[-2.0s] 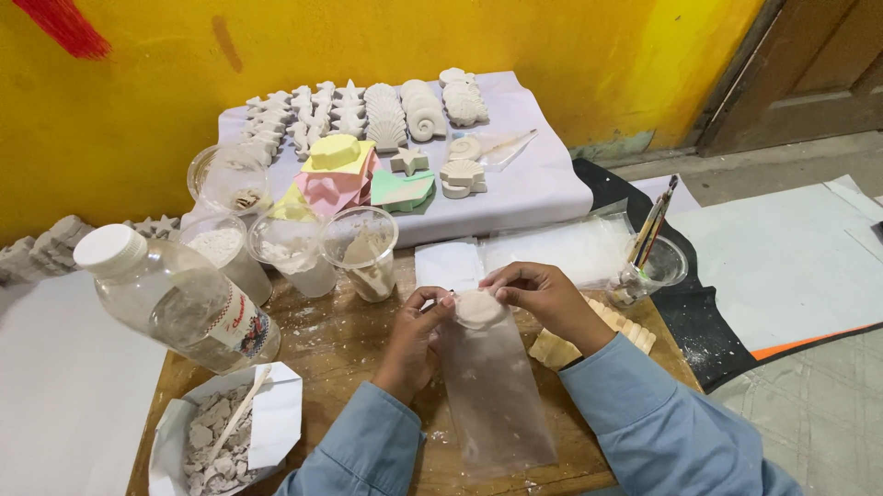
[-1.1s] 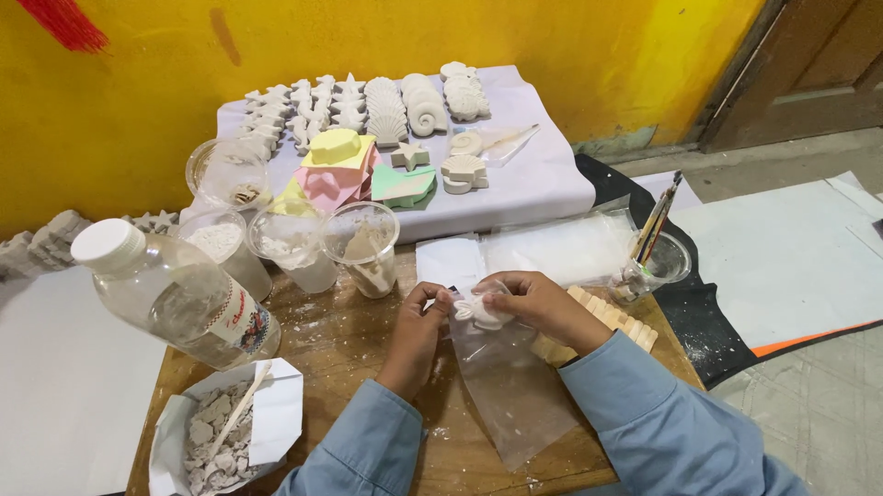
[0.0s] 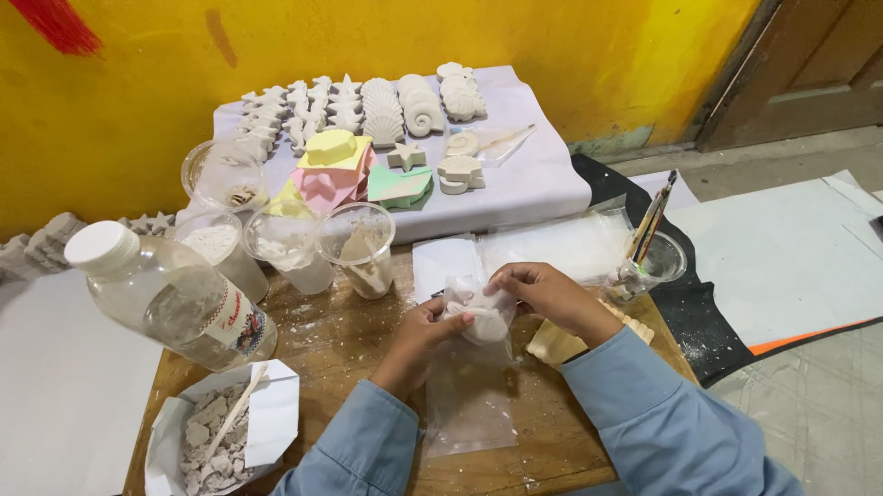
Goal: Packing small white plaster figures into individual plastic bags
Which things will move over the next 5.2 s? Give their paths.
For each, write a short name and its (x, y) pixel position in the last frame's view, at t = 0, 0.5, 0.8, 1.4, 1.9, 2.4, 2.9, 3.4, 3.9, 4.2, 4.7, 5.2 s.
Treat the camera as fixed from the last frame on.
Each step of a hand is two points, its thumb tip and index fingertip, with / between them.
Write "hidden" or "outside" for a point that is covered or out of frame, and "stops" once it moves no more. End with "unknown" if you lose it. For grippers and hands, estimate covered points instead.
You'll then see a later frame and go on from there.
clear plastic bag: (470, 372) (475, 369) (474, 374) (489, 387) (480, 399) (474, 347) (464, 321) (444, 322) (457, 330) (468, 343) (471, 366) (481, 369)
white plaster fish figure: (479, 320) (481, 320) (486, 328) (487, 341) (485, 337) (492, 302) (499, 272) (476, 291) (482, 289) (487, 295) (481, 316) (469, 313)
left hand: (476, 316)/(469, 300) (474, 317)/(470, 296) (473, 312)/(465, 298) (467, 313)/(473, 326) (463, 308)/(470, 319) (459, 319)/(457, 323) (456, 305)/(461, 310) (475, 307)/(465, 309) (478, 323)/(483, 322) (453, 311)/(467, 306) (457, 301)/(466, 308) (441, 295)/(453, 303)
right hand: (497, 277)/(489, 290) (496, 296)/(486, 285) (480, 307)/(474, 311) (479, 301)/(473, 304) (473, 343)/(457, 309) (490, 290)/(480, 260) (505, 265)/(501, 243) (480, 291)/(480, 264) (490, 274)/(477, 260) (500, 272)/(483, 268) (491, 291)/(475, 285) (478, 308)/(472, 289)

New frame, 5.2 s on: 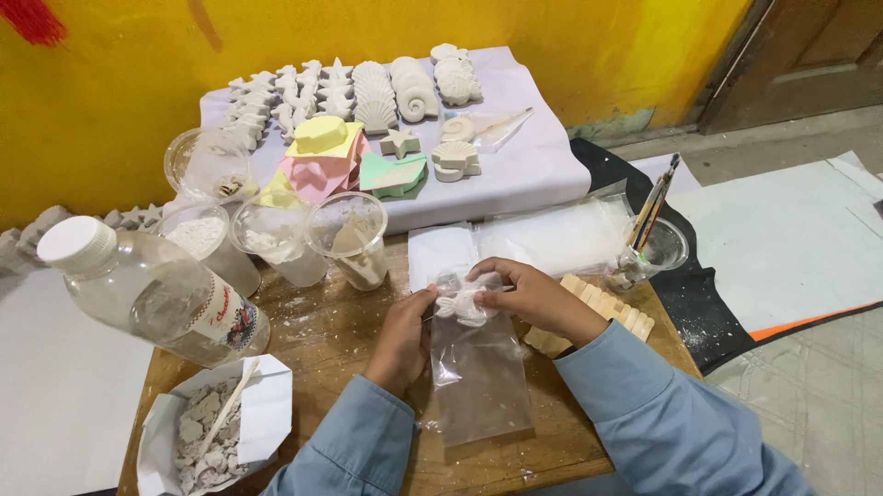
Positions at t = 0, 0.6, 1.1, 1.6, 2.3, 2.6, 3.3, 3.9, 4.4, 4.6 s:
clear plastic bag: (477, 361) (464, 352) (474, 359) (463, 343) (461, 337) (477, 337) (488, 362) (471, 326) (482, 339) (473, 366)
white plaster fish figure: (465, 304) (468, 303) (489, 333) (470, 303) (451, 280) (458, 292) (463, 314) (442, 307) (455, 316) (457, 325)
left hand: (436, 287)/(450, 294) (465, 294)/(463, 295) (481, 326)/(482, 314) (454, 294)/(461, 293) (438, 285)/(444, 281) (458, 299)/(444, 277) (453, 292)/(459, 293) (424, 283)/(439, 285) (442, 285)/(457, 289) (445, 288)/(449, 288)
right hand: (474, 300)/(468, 280) (473, 294)/(470, 288) (498, 258)/(493, 261) (489, 273)/(486, 245) (492, 260)/(507, 216) (481, 266)/(479, 270) (485, 274)/(482, 280) (478, 287)/(478, 310) (457, 314)/(455, 300) (452, 324)/(446, 306)

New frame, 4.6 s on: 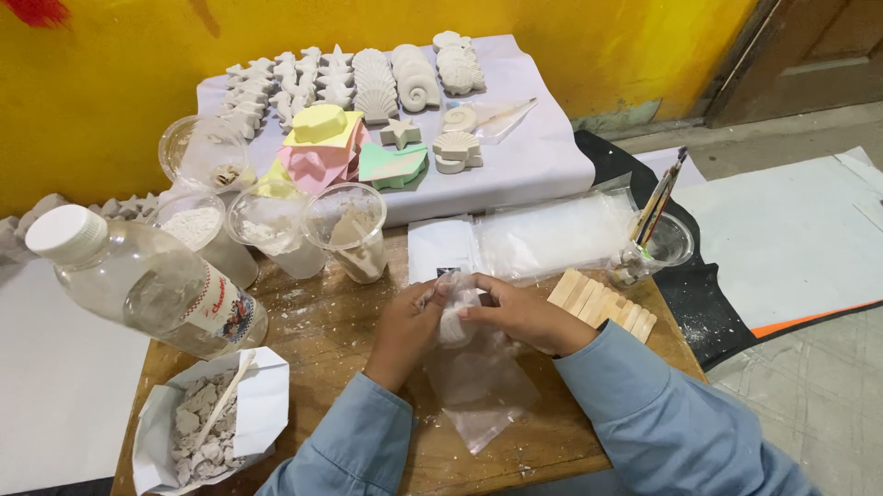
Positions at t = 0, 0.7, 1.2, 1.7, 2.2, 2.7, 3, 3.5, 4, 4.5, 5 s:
clear plastic bag: (472, 361) (468, 343) (477, 322) (472, 241) (465, 217) (459, 228) (491, 241) (484, 239) (488, 241) (459, 231) (465, 234)
white plaster fish figure: (457, 320) (476, 315) (472, 343) (445, 301) (440, 283) (419, 285) (448, 291) (455, 288) (456, 292) (427, 287) (425, 289)
left hand: (445, 282)/(449, 282) (476, 317)/(473, 309) (407, 283)/(478, 303) (400, 282)/(458, 268) (419, 293)/(448, 286) (435, 281)/(422, 261) (471, 310)/(444, 266) (487, 327)/(458, 275) (459, 287)/(454, 278) (417, 268)/(419, 265) (416, 271)/(418, 266)
right hand: (452, 319)/(445, 300) (475, 280)/(472, 278) (487, 238)/(489, 234) (474, 185)/(478, 194) (483, 135)/(471, 149) (481, 272)/(479, 274) (474, 275)/(474, 284) (485, 268)/(485, 274) (471, 274)/(472, 286) (464, 291)/(464, 280) (481, 273)/(474, 273)

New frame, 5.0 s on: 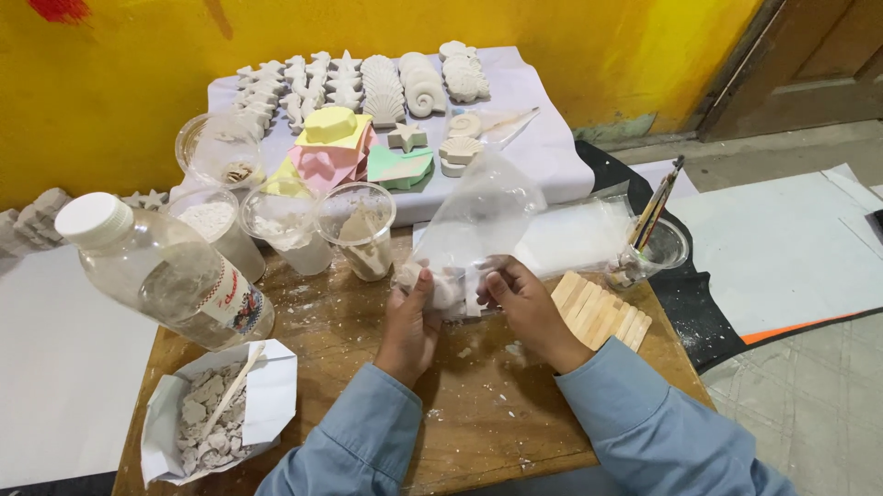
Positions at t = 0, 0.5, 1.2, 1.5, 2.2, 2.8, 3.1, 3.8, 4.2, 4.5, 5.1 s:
clear plastic bag: (473, 234) (470, 237) (431, 262) (482, 258) (474, 263) (489, 229) (482, 219) (490, 226) (494, 230) (490, 228) (487, 227)
white plaster fish figure: (433, 287) (436, 294) (431, 300) (441, 305) (469, 299) (451, 285) (434, 278) (437, 280) (441, 283) (437, 280) (433, 279)
left hand: (426, 269)/(426, 265) (417, 269)/(431, 260) (400, 253)/(437, 254) (401, 269)/(418, 264) (400, 276)/(444, 276) (438, 284)/(439, 285) (415, 273)/(432, 270) (422, 274)/(427, 260) (423, 276)/(426, 260) (420, 274)/(424, 258) (416, 275)/(429, 263)
right hand: (489, 272)/(482, 272) (442, 333)/(460, 326) (446, 333)/(456, 308) (468, 300)/(473, 302) (486, 216)/(466, 227) (571, 132)/(531, 132) (690, 181)/(697, 166) (649, 197)/(669, 204) (676, 192)/(684, 202) (665, 191)/(675, 202) (704, 172)/(718, 169)

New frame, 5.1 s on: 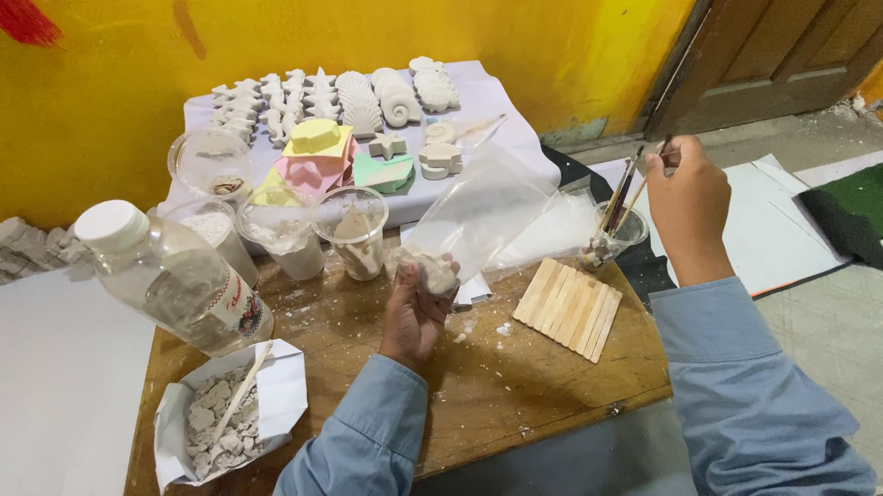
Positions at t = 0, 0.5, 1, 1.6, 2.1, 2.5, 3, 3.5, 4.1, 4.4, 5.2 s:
clear plastic bag: (473, 218) (470, 217) (471, 217) (470, 217) (465, 216) (461, 223) (464, 231) (482, 251) (487, 255) (481, 256) (490, 257)
white plaster fish figure: (428, 269) (428, 268) (428, 270) (428, 270) (421, 265) (418, 268) (416, 269) (424, 270) (429, 272) (427, 274) (437, 285)
thin pale-handled paintbrush: (639, 193) hidden hidden (620, 197) (676, 139) (594, 169) (546, 197) (506, 230) (508, 239) (502, 246) (497, 256)
left hand: (412, 266)/(422, 255) (413, 266)/(413, 252) (413, 265)/(414, 253) (412, 266)/(413, 250) (408, 261)/(416, 250) (402, 261)/(414, 253) (403, 262)/(409, 256) (408, 260)/(416, 256) (416, 260)/(425, 255) (408, 264)/(418, 258) (424, 261)/(442, 266)
right hand: (653, 157)/(664, 153) (634, 187)/(648, 170) (613, 179)/(637, 184) (637, 164)/(646, 173) (792, 135)/(779, 133) (672, 179)/(678, 173) (623, 185)/(623, 185) (559, 201)/(558, 206) (555, 204)/(551, 209) (538, 213)/(537, 211) (532, 207)/(537, 201)

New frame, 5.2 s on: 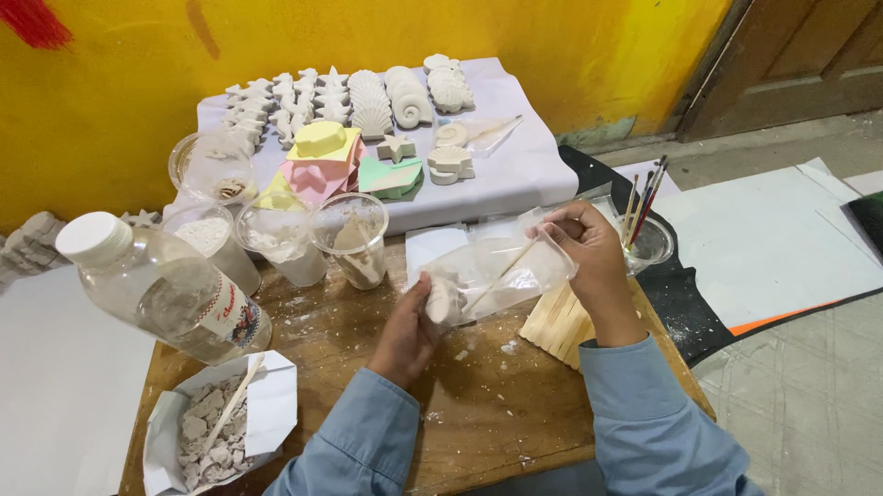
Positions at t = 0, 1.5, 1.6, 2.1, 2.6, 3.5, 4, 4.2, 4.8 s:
clear plastic bag: (497, 273) (491, 263) (490, 266) (493, 268) (490, 273) (495, 268) (484, 257) (504, 280) (494, 312)
white plaster fish figure: (440, 299) (444, 295) (443, 296) (446, 298) (445, 298) (451, 299) (440, 300) (484, 339) (492, 342)
thin pale-handled paintbrush: (502, 274) (500, 270) (498, 271) (501, 270) (499, 275) (497, 266) (477, 252) (487, 275) (482, 304)
left hand: (427, 274)/(447, 279) (429, 278)/(451, 280) (426, 278)/(449, 281) (430, 281)/(453, 281) (433, 284)/(447, 285) (438, 291)/(449, 277) (433, 295)/(435, 275) (464, 332)/(457, 296) (471, 315)/(479, 325)
right hand: (542, 222)/(549, 216) (534, 228)/(542, 227) (531, 228)/(538, 229) (528, 229)/(536, 228) (526, 232)/(536, 234) (555, 208)/(536, 203) (535, 229)/(541, 223) (550, 222)/(548, 232) (532, 284)/(528, 281)

